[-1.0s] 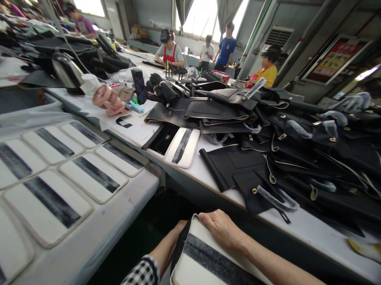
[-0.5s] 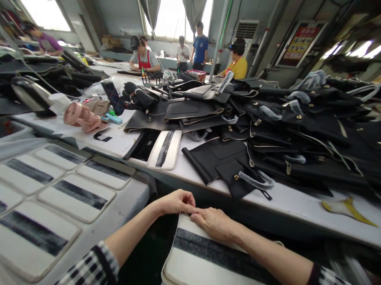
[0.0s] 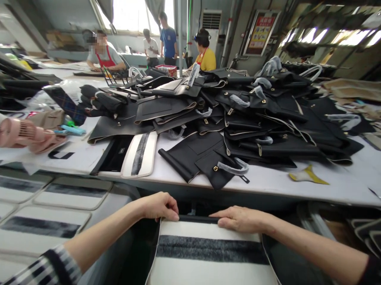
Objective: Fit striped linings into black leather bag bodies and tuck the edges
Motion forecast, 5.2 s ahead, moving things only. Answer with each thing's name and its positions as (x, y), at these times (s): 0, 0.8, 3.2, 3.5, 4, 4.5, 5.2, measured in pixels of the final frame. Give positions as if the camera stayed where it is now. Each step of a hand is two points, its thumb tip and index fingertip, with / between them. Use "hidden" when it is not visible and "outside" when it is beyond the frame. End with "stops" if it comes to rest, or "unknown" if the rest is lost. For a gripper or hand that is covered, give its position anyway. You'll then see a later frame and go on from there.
black leather bag with striped white lining: (211, 250) (207, 241) (207, 248) (212, 257) (207, 255) (207, 252) (205, 255)
left hand: (177, 220)/(176, 219) (182, 215)/(179, 218) (252, 281)/outside (253, 283)/outside outside outside outside
right hand: (220, 224)/(210, 218) (232, 218)/(225, 218) outside outside outside outside outside

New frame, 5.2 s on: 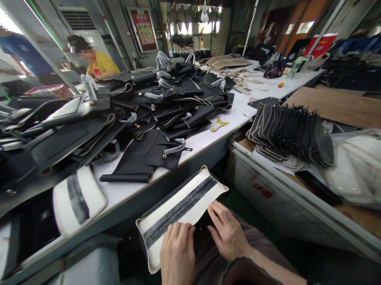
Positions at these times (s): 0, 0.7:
left hand: (191, 229)/(194, 233) (172, 253)/(174, 249)
right hand: (215, 225)/(208, 208) (202, 240)/(192, 224)

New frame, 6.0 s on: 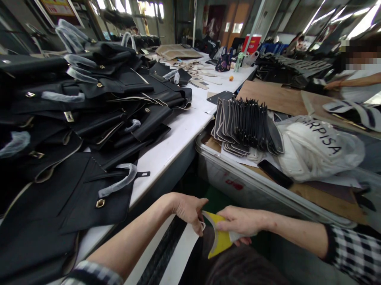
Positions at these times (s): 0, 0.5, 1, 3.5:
black leather bag with striped white lining: hidden (165, 250) (164, 244) (162, 269)
yellow curved scraper tool: (223, 235) (217, 241) (208, 242) (209, 217)
right hand: (216, 229)/(221, 237) (207, 230)/(213, 240) (199, 228)/(205, 243) (199, 217)/(196, 211)

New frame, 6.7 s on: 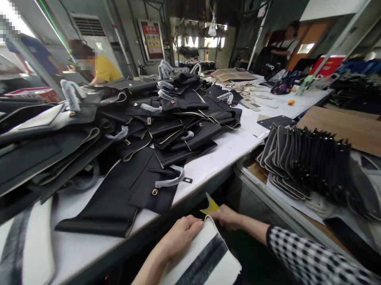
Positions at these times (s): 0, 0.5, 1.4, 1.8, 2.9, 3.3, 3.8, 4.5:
black leather bag with striped white lining: (201, 261) (202, 263) (203, 259) (203, 265) outside outside outside outside
yellow curved scraper tool: hidden (220, 211) (215, 214) (219, 220) (147, 274) outside outside outside
left hand: (203, 222)/(202, 237) (205, 224)/(197, 205) (203, 221)/(200, 232) (204, 221)/(201, 232) outside unknown

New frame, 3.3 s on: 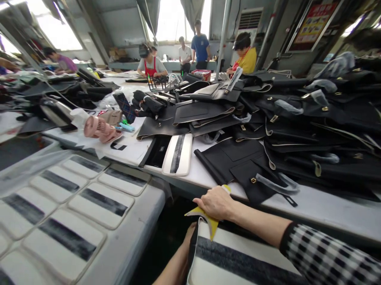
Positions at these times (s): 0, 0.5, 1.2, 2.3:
black leather bag with striped white lining: (246, 266) (237, 259) stops
yellow curved scraper tool: (208, 215) (205, 214) (209, 217) (219, 232)
right hand: (194, 199)/(208, 206) (188, 203)/(203, 206) (190, 209)/(203, 210) (203, 215)/(214, 222)

